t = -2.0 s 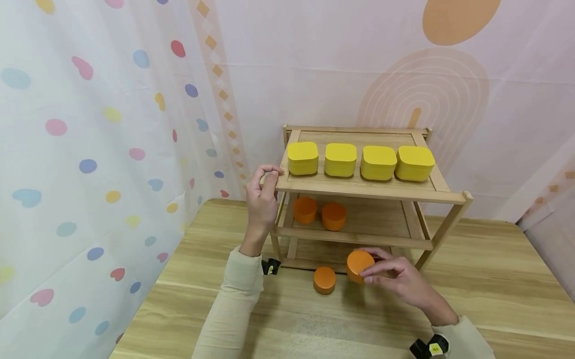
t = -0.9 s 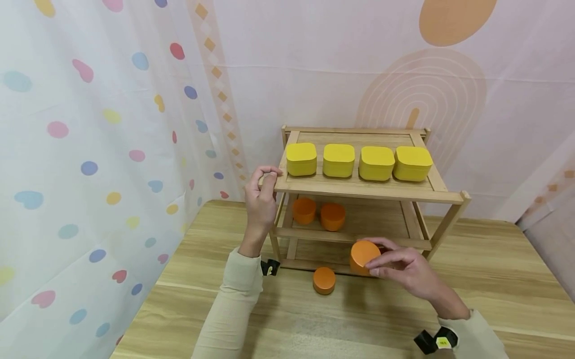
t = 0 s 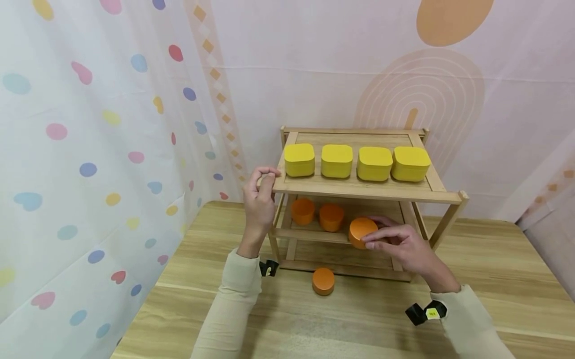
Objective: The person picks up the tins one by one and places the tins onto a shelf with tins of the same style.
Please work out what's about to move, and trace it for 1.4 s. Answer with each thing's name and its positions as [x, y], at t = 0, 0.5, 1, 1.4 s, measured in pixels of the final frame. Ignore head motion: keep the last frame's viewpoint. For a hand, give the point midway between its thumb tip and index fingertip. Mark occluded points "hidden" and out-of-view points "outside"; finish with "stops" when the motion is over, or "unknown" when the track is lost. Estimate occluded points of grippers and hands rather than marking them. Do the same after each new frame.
round orange tin: [363, 233] [361, 220] stops
right hand: [353, 241] [350, 228] stops

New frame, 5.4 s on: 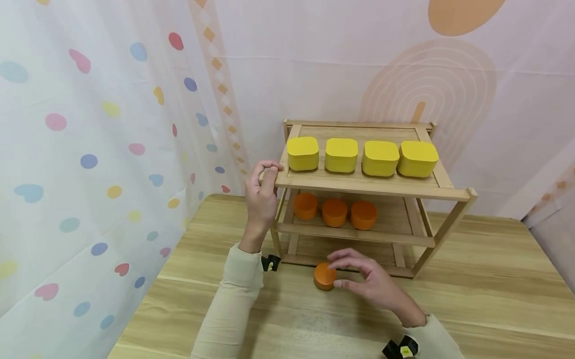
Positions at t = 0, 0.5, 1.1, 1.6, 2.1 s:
right hand: [319, 275] [311, 281] [307, 285] [307, 284] [312, 282]

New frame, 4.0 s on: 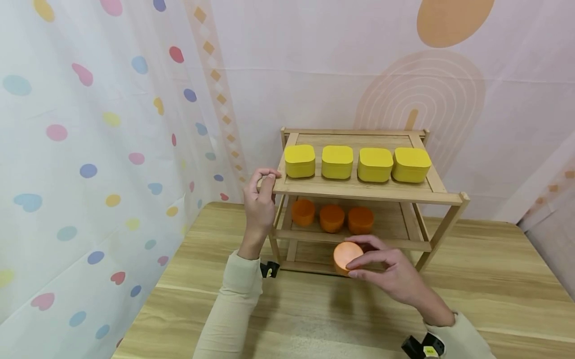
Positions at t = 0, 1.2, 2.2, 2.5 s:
round orange tin: [348, 258] [392, 230] [390, 224] [390, 224]
right hand: [337, 270] [378, 238] [374, 231] [373, 230]

